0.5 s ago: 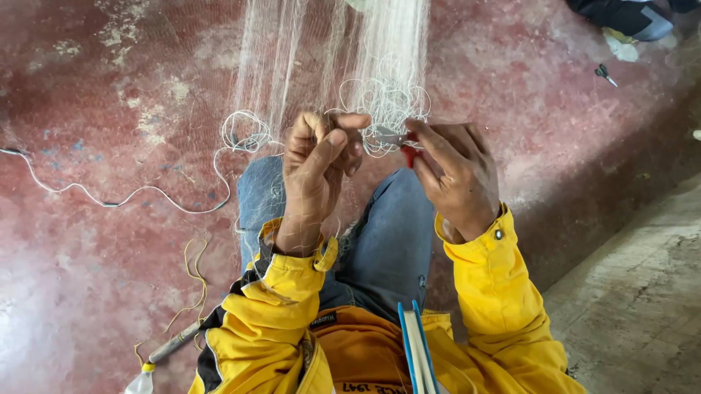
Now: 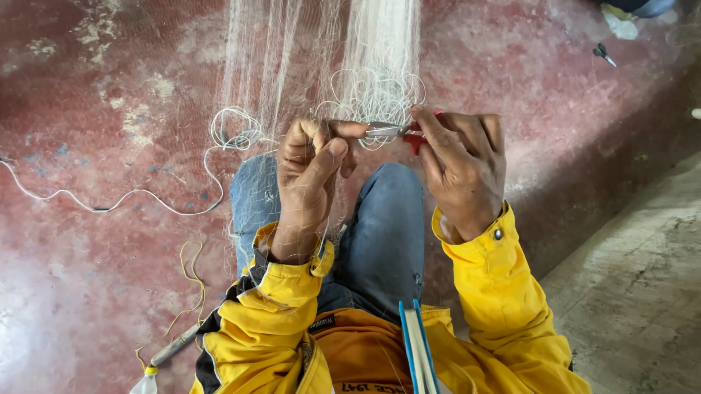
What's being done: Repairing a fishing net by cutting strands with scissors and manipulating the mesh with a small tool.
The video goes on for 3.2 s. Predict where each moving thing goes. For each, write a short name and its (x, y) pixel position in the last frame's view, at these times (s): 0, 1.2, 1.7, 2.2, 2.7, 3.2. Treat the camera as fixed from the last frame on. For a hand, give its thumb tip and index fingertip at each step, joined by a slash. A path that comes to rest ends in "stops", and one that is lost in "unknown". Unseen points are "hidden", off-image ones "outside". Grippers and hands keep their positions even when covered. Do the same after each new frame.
red-handled scissors: (403, 131) (404, 157) (397, 161) (406, 131) (413, 124) (414, 115)
left hand: (340, 145)/(321, 156) (307, 124)/(288, 139) (331, 125)/(315, 139) (350, 133)/(329, 157) (353, 130)/(330, 155) (348, 124)/(326, 151)
right hand: (423, 132)/(416, 107) (401, 173)/(404, 143) (396, 179)/(398, 150) (425, 146)/(418, 116) (436, 136)/(423, 105) (446, 116)/(423, 96)

